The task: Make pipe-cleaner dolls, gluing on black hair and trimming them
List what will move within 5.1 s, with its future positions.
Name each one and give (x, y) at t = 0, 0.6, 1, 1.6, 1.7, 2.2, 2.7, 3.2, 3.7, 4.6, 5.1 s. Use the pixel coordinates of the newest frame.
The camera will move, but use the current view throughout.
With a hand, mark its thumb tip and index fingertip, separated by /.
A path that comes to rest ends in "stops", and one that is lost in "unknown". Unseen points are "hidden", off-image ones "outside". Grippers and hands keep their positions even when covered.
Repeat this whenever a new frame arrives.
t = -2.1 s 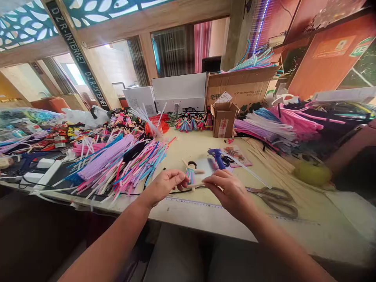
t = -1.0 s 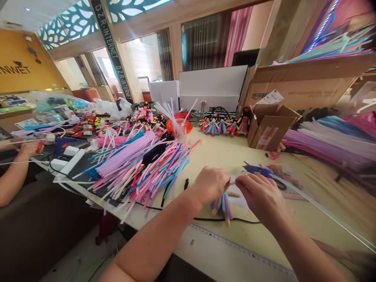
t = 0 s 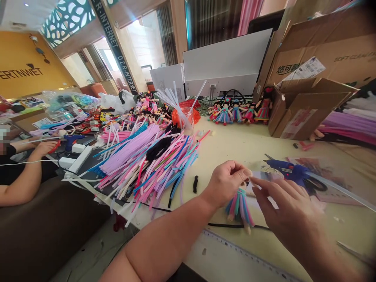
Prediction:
beige pipe cleaner: (250, 176) (252, 183) (253, 185) (252, 180) (251, 180) (253, 183) (255, 185) (253, 183) (256, 184) (259, 186) (260, 184)
left hand: (253, 171)/(249, 175) (252, 179)/(250, 182) (252, 190)/(252, 194) (253, 174)/(246, 179) (256, 175)/(247, 180) (253, 177)/(246, 185) (255, 182)/(245, 184) (257, 178)/(248, 182) (253, 173)/(249, 183) (262, 181)/(248, 185) (260, 178)/(255, 186)
right hand: (256, 187)/(251, 180) (265, 186)/(253, 184) (266, 187)/(253, 186) (262, 185)/(252, 186) (260, 186)/(250, 187) (267, 186)/(257, 187) (264, 188)/(255, 189) (260, 187)/(253, 191) (270, 186)/(260, 189) (266, 188)/(263, 195) (269, 185)/(263, 191)

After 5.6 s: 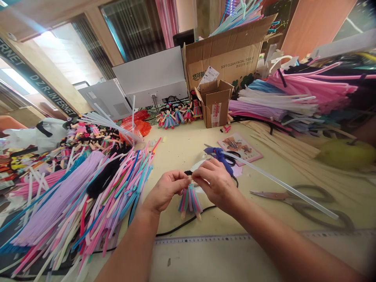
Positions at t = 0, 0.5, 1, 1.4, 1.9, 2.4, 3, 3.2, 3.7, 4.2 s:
grey-handled scissors: (295, 201) (295, 201) (295, 201) (295, 201) (295, 201) (299, 207) outside outside outside outside
beige pipe cleaner: (191, 178) (191, 176) (191, 176) (191, 176) (186, 175) (241, 213) (264, 199) (272, 203) (285, 214) (292, 217)
left hand: (193, 180)/(187, 184) (191, 172)/(187, 178) (191, 172)/(188, 177) (192, 172)/(189, 176) (181, 172)/(178, 173) (242, 217)/(231, 213) (280, 209)/(263, 207) (288, 209)/(268, 206) (303, 222)/(284, 216) (308, 223)/(290, 217)
right hand: (194, 176)/(194, 181) (195, 177)/(197, 182) (193, 177)/(195, 182) (193, 176)/(194, 179) (249, 211)/(244, 212) (321, 219)/(297, 204) outside/(333, 269) outside/(332, 276) outside/(321, 268) outside/(314, 254)

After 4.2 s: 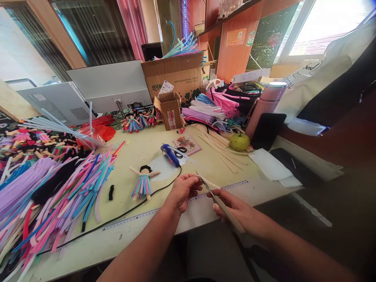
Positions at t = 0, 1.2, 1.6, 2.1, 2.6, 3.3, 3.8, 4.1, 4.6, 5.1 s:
grey-handled scissors: (220, 204) (223, 197) (220, 188) hidden hidden (239, 176) stops
beige pipe cleaner: (207, 182) hidden hidden (203, 171) (198, 175) (192, 182) (191, 191) (192, 191) (192, 192) (188, 188)
left hand: (202, 178)/(198, 179) (199, 179)/(197, 180) (164, 175)/(164, 177) (128, 186)/(128, 191) (124, 180)/(126, 182) (183, 185)/(188, 179) (188, 189)/(184, 191) (190, 189)/(184, 193) (189, 190)/(185, 196) (188, 181)/(185, 185)
right hand: (211, 201)/(207, 196) (212, 193)/(215, 202) (220, 192)/(213, 195) unknown

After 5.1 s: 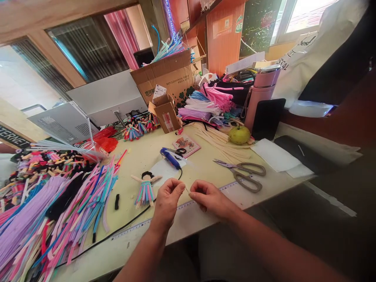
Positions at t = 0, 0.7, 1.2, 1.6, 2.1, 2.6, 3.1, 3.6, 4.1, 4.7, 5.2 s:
beige pipe cleaner: (187, 190) (185, 193) (188, 201) (189, 198) (188, 195) (186, 200) (188, 194) (188, 194) (188, 198) (188, 193) (186, 192)
left hand: (184, 184)/(183, 188) (181, 191)/(181, 192) (184, 201)/(180, 205) (186, 195)/(181, 202) (186, 186)/(187, 189) (184, 196)/(183, 198) (187, 192)/(182, 195) (187, 186)/(186, 191) (185, 196)/(184, 197) (187, 188)/(184, 192) (183, 185)/(187, 190)
right hand: (189, 194)/(194, 196) (188, 196)/(190, 200) (194, 200)/(193, 204) (190, 198)/(194, 201) (185, 194)/(193, 200) (188, 202)/(192, 205) (189, 196)/(194, 198) (186, 195)/(192, 201) (187, 201)/(193, 204) (187, 194)/(194, 198) (188, 194)/(194, 199)

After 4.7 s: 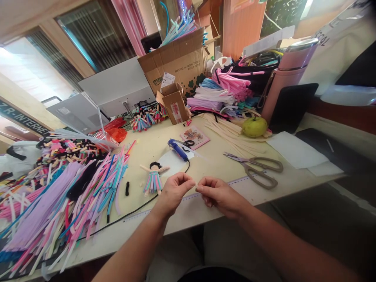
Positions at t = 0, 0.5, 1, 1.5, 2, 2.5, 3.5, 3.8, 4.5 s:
grey-handled scissors: (254, 167) (254, 167) (254, 167) (254, 167) (249, 166) (249, 168) (219, 202) (219, 201) (220, 197)
beige pipe cleaner: (196, 186) (194, 185) (193, 190) (193, 190) (190, 181) (189, 176) (196, 176) stops
left hand: (196, 180)/(192, 185) (191, 177)/(195, 183) (194, 190)/(191, 192) (193, 185)/(191, 188) (188, 181)/(187, 183) (188, 176)/(187, 178) (195, 176)/(192, 178) (196, 178)/(194, 179) (198, 179)/(195, 179)
right hand: (196, 186)/(202, 191) (196, 187)/(202, 192) (193, 192)/(202, 199) (191, 189)/(200, 197) (259, 171)/(252, 160) (253, 175)/(250, 162) (211, 207)/(209, 193) (209, 207)/(206, 192) (208, 201)/(207, 195)

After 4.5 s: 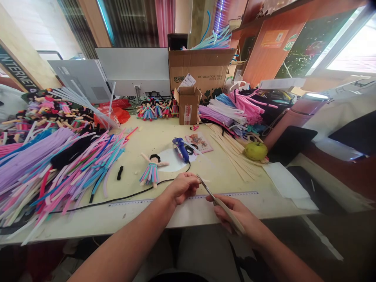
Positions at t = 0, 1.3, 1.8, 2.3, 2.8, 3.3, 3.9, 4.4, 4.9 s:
grey-handled scissors: (220, 204) (230, 193) (227, 192) (236, 191) (243, 190) stops
beige pipe cleaner: (200, 181) (192, 181) (186, 178) (180, 175) (174, 172) (172, 174) stops
left hand: (202, 182)/(198, 181) (191, 186)/(192, 189) (199, 187)/(201, 190) (194, 186)/(194, 188) (173, 174)/(172, 176) stops
right hand: (211, 204)/(205, 200) (236, 202)/(230, 190) (232, 200)/(227, 187) (240, 198)/(238, 186) (217, 184)/(208, 179) (212, 185)/(204, 181) (203, 183)/(203, 185) (200, 183)/(199, 184) (203, 174)/(202, 177)

